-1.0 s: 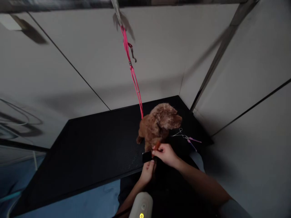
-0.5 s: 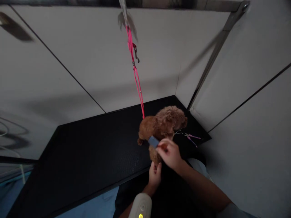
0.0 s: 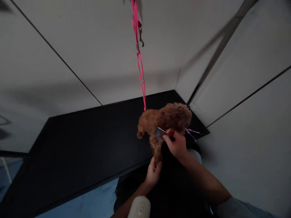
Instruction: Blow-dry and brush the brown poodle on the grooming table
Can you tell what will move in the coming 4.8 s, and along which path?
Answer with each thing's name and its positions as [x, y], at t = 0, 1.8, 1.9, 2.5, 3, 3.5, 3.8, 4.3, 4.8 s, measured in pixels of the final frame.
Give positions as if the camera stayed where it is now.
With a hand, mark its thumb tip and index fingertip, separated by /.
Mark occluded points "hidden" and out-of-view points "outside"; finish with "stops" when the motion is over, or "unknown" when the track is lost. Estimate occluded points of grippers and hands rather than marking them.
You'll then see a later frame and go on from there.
slicker brush with orange handle: [164, 134] [169, 136] [163, 140] [173, 138] [182, 135] [197, 139] [198, 138] [184, 137] [199, 132]
brown poodle: [160, 122] hidden hidden [165, 127] [161, 133] [167, 134] [163, 134] [162, 132] [163, 136]

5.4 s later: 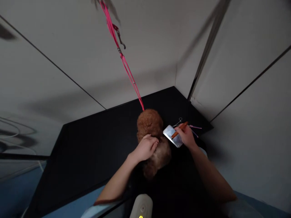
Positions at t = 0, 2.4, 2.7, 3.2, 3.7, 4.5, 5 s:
slicker brush with orange handle: [175, 134] [160, 136] [161, 135] [160, 132] [161, 152] [184, 152] [183, 157]
brown poodle: [153, 139] [148, 145] [149, 140] [150, 141] [152, 140] [154, 138] [157, 134]
left hand: [158, 143]/[159, 146] [144, 179]/[147, 175] [143, 157]/[142, 149] [147, 154]/[147, 156] [152, 162]/[154, 165] [160, 160]/[160, 161] [165, 154]/[165, 154]
right hand: [174, 131]/[176, 131] [159, 139]/[160, 139] [159, 135]/[160, 137] [158, 133]/[160, 134] [162, 145]/[163, 146] [183, 156]/[184, 155] [189, 160]/[189, 159]

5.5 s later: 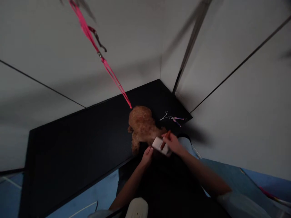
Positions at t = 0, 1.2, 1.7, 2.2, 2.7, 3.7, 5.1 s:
slicker brush with orange handle: [163, 145] [154, 147] [144, 140] [148, 134] [148, 135] [136, 148] [142, 135]
brown poodle: hidden [141, 130] [137, 138] [137, 136] [137, 134] [138, 129] [138, 129]
right hand: [167, 136]/[167, 134] [157, 136]/[158, 136] [144, 141]/[145, 139] [145, 136]/[145, 136] [148, 134]/[149, 134] [141, 143]/[142, 141] [141, 142]/[142, 141]

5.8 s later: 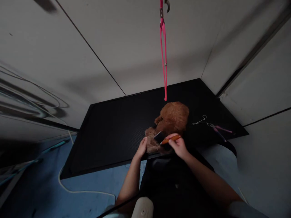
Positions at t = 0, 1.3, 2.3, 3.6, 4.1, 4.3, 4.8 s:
slicker brush with orange handle: [164, 140] [194, 138] [174, 155] [172, 148] [168, 142] [163, 150] [163, 150]
brown poodle: [168, 125] [173, 132] [169, 131] hidden [166, 128] stops
left hand: [148, 136]/[151, 137] [175, 164]/[174, 154] [159, 161]/[159, 160] unknown
right hand: [169, 138]/[169, 137] [191, 140]/[191, 139] [179, 145]/[178, 144] [179, 142]/[178, 142] [173, 143]/[174, 142] [171, 145]/[172, 143] [172, 143]/[173, 141]

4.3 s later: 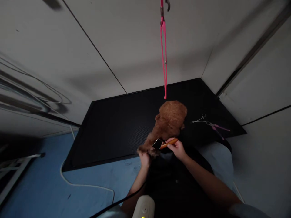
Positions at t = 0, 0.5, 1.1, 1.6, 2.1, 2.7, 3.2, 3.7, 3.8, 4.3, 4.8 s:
slicker brush with orange handle: [161, 145] [161, 145] [169, 132] [171, 132] [168, 148] [169, 142] [162, 141] [167, 131] [169, 131] [172, 135] [177, 135]
right hand: [170, 141]/[171, 139] [170, 139]/[172, 137] [175, 131]/[176, 131] [176, 129]/[177, 129] [179, 142]/[179, 143] [174, 140]/[174, 139] [170, 132]/[170, 130] [173, 128]/[173, 127] [176, 126]/[176, 126] [180, 126]/[180, 125] [183, 129]/[183, 128]

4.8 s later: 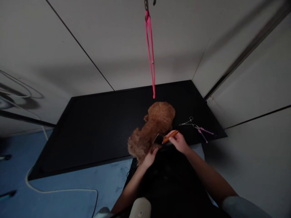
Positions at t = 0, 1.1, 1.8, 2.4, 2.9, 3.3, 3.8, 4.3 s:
slicker brush with orange handle: [163, 140] [142, 156] [143, 149] [145, 146] [140, 152] [137, 171] [145, 165] [153, 152]
right hand: [169, 134]/[169, 133] [148, 152]/[148, 150] [145, 157]/[144, 156] [144, 156]/[143, 155] [138, 159]/[138, 158] [142, 160]/[143, 159] [151, 160]/[151, 157] [155, 159]/[155, 157]

